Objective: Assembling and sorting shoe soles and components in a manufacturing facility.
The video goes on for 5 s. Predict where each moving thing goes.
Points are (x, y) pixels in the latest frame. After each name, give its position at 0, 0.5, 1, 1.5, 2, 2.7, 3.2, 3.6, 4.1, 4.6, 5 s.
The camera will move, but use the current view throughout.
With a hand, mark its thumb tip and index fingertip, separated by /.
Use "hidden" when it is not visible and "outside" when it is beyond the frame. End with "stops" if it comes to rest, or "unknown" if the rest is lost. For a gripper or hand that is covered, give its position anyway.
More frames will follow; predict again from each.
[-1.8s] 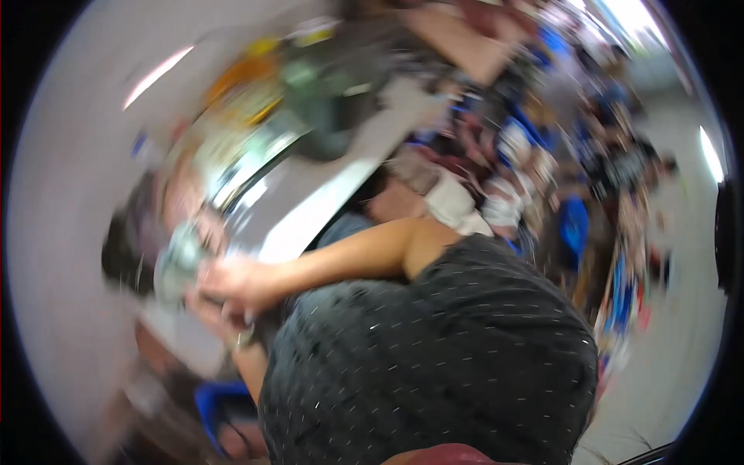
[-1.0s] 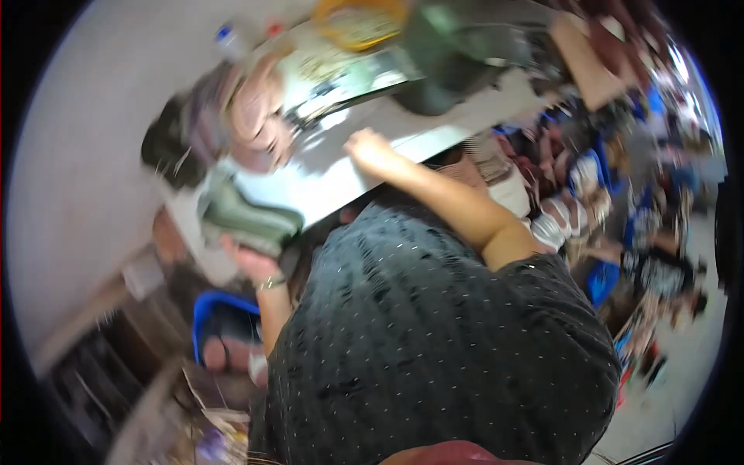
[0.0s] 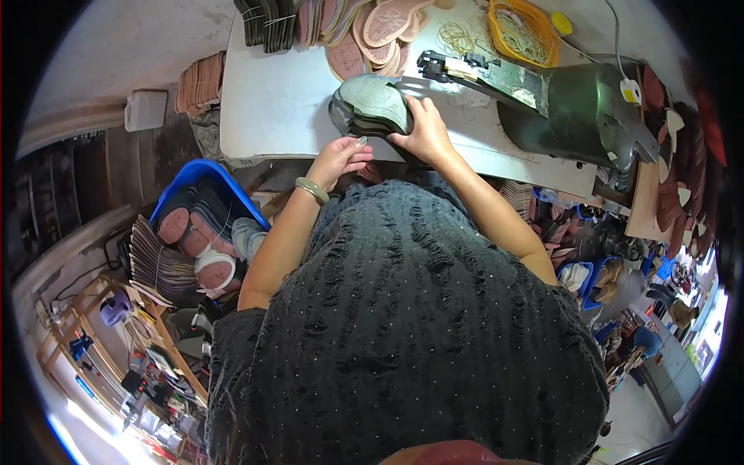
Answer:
olive green shoe sole: (377, 101) (396, 79) (456, 78) (469, 70) (506, 69) (475, 73) (444, 82) (443, 84) (462, 82) (451, 77) (453, 66)
left hand: (361, 141)/(366, 144) (353, 76)/(368, 72) (385, 42)/(419, 42) (414, 45)/(401, 52) (380, 35)/(425, 55) (427, 53)/(436, 77) (415, 71)/(426, 62) (416, 78)/(421, 69) (433, 71)/(436, 73) (443, 75)/(441, 55) (447, 65)/(454, 53)
right hand: (394, 136)/(407, 97) (394, 127)/(405, 93) (437, 114)/(435, 101) (448, 112)/(449, 101) (481, 106)/(459, 91) (451, 121)/(437, 108) (470, 87)/(455, 71) (446, 92)/(453, 76) (452, 101)/(462, 78) (448, 101)/(439, 109) (451, 90)/(441, 96)

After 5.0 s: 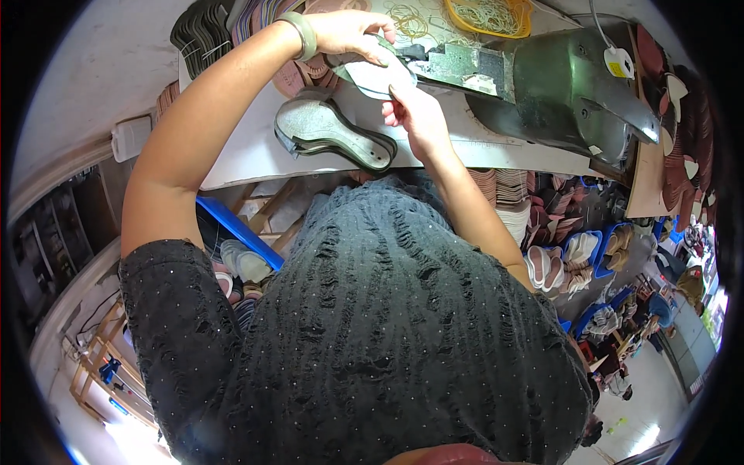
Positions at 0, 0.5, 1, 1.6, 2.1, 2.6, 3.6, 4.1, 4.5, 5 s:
olive green shoe sole: (372, 73) (356, 66) (353, 87) (359, 82) (224, 129) stops
olive green shoe sole: (329, 128) (329, 128) (329, 128) (329, 128) (300, 131) (285, 107) (246, 150) (275, 130) (279, 119) (295, 109)
left hand: (381, 63)/(391, 44) (365, 53)/(373, 40) (372, 61)/(368, 43) (346, 49)/(333, 48) (216, 106)/(206, 114) (251, 132)/(269, 117) (255, 106)/(309, 100) (293, 104)/(315, 84) (284, 102)/(299, 83) (314, 93)/(318, 76)
right hand: (394, 88)/(385, 96) (387, 69)/(380, 83) (378, 93)/(369, 103) (366, 111)/(364, 111) (354, 152)/(352, 112) (339, 138)/(349, 100) (351, 151)/(334, 135) (372, 126)/(358, 91) (401, 58)/(389, 43) (341, 108)/(347, 77)

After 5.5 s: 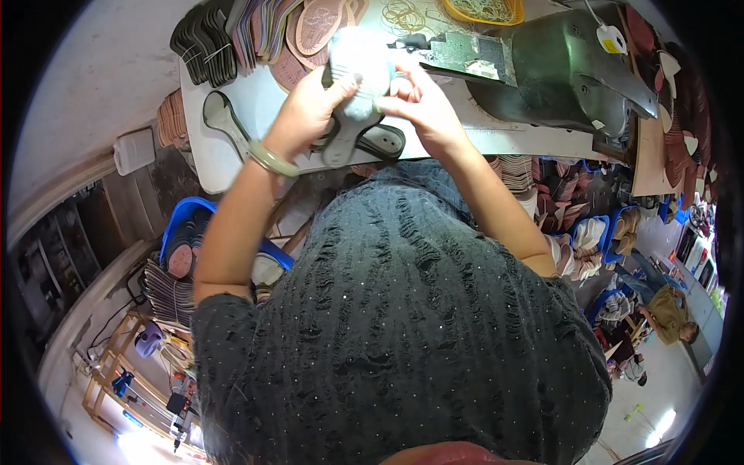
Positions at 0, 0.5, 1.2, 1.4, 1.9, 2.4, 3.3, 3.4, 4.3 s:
olive green shoe sole: (358, 87) (380, 70) (353, 68) (364, 84) (380, 78) (229, 139) (225, 134) stops
olive green shoe sole: (378, 138) (378, 138) (378, 138) (378, 138) (378, 138) (316, 124) (317, 92) (324, 86) (334, 95)
left hand: (343, 67)/(349, 64) (389, 61)/(391, 45) (371, 55)/(371, 45) (385, 55)/(377, 42) (373, 40)/(346, 31) (210, 120)/(200, 125) (277, 80)/(322, 65) (294, 82)/(332, 87) (350, 85)/(358, 71)
right hand: (382, 102)/(379, 70) (389, 84)/(377, 101) (392, 63)/(385, 77) (383, 89)/(379, 91) (390, 95)/(383, 97) (359, 151)/(355, 113) (351, 147)/(351, 120) (361, 143)/(361, 122) (390, 75)/(392, 64)

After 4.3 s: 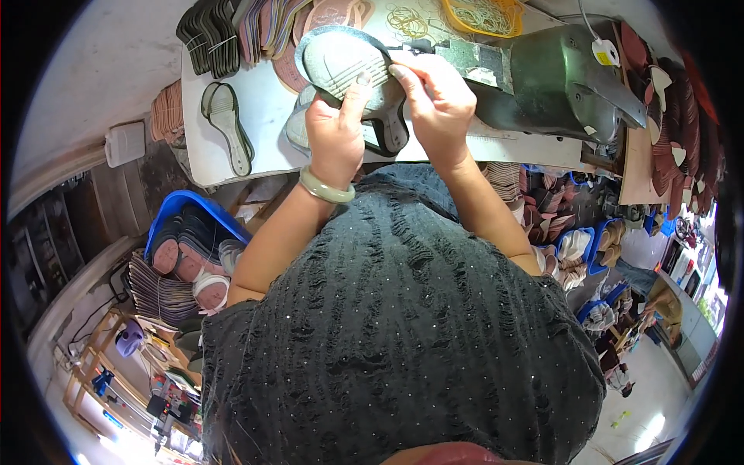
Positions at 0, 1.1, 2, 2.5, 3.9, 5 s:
olive green shoe sole: (353, 81) (391, 77) (363, 80) (387, 76) (226, 125) (226, 125)
olive green shoe sole: (302, 126) (302, 126) (302, 126) (302, 126) (319, 124) (305, 112)
left hand: (361, 80)/(368, 67) (392, 66)/(387, 44) (379, 60)/(377, 44) (383, 50)/(362, 41) (260, 117)/(270, 114) (324, 80)/(342, 91)
right hand: (398, 73)/(401, 64) (388, 95)/(380, 103) (400, 69)/(394, 82) (385, 105)/(384, 109) (369, 136)/(359, 111) (366, 122)/(360, 114)

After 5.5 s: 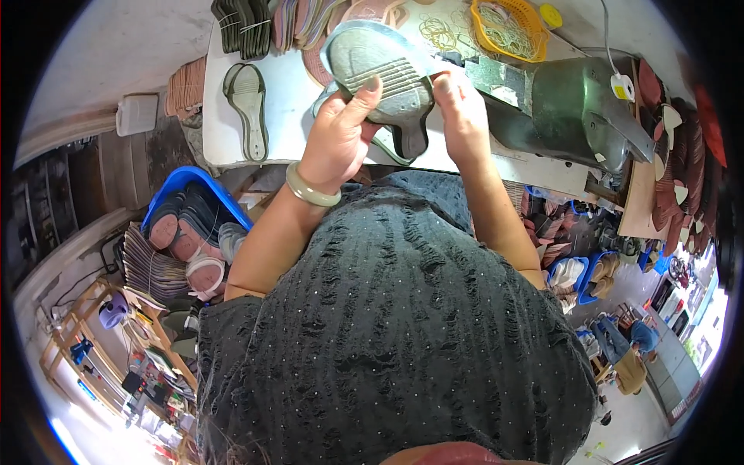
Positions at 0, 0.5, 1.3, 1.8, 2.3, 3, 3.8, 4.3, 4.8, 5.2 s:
olive green shoe sole: (382, 84) (382, 81) (408, 93) (418, 79) (414, 55) (414, 89) (263, 80) (243, 103) stops
olive green shoe sole: (384, 138) (384, 138) (384, 138) (384, 138) (384, 138) (384, 138) (346, 109) (351, 103) (346, 74) (380, 65)
left hand: (373, 80)/(393, 71) (371, 74)/(388, 64) (393, 81)/(399, 79) (423, 66)/(420, 47) (427, 49)/(433, 44) (419, 64)/(403, 50) (295, 96)/(255, 75) (281, 107)/(263, 96) (310, 70)/(357, 54) (358, 62)/(357, 84)
right hand: (425, 84)/(416, 76) (407, 101)/(411, 76) (424, 98)/(417, 88) (419, 95)/(409, 106) (424, 77)/(413, 86) (390, 118)/(392, 116) (369, 145)/(375, 109) (382, 138)/(385, 106) (359, 137)/(371, 106) (388, 117)/(408, 88)

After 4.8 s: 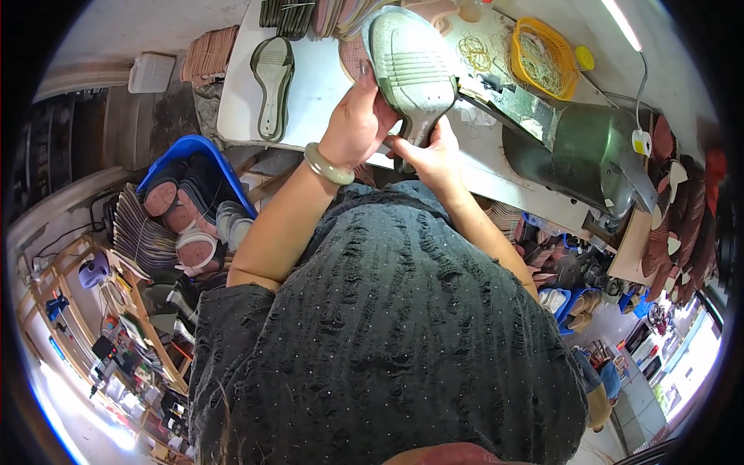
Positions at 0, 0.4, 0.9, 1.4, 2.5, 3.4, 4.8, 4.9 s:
olive green shoe sole: (416, 79) (448, 79) (441, 82) (443, 98) (465, 89) (443, 102) (262, 82) (262, 82)
olive green shoe sole: hidden (415, 136) (415, 136) (415, 136) (415, 136) (415, 136) (388, 110) (387, 109)
left hand: (363, 63)/(410, 58) (413, 67)/(404, 88) (419, 75)/(436, 86) (411, 82)/(428, 86) (472, 79)/(479, 74) (448, 80)/(440, 61) (302, 85)/(284, 69) (307, 86)/(295, 73)
right hand: (391, 140)/(406, 111) (422, 126)/(447, 102) (427, 136)/(439, 100) (462, 105)/(475, 85) (457, 107)/(443, 114) (428, 125)/(423, 123) (403, 147)/(409, 125) (402, 147)/(409, 128)

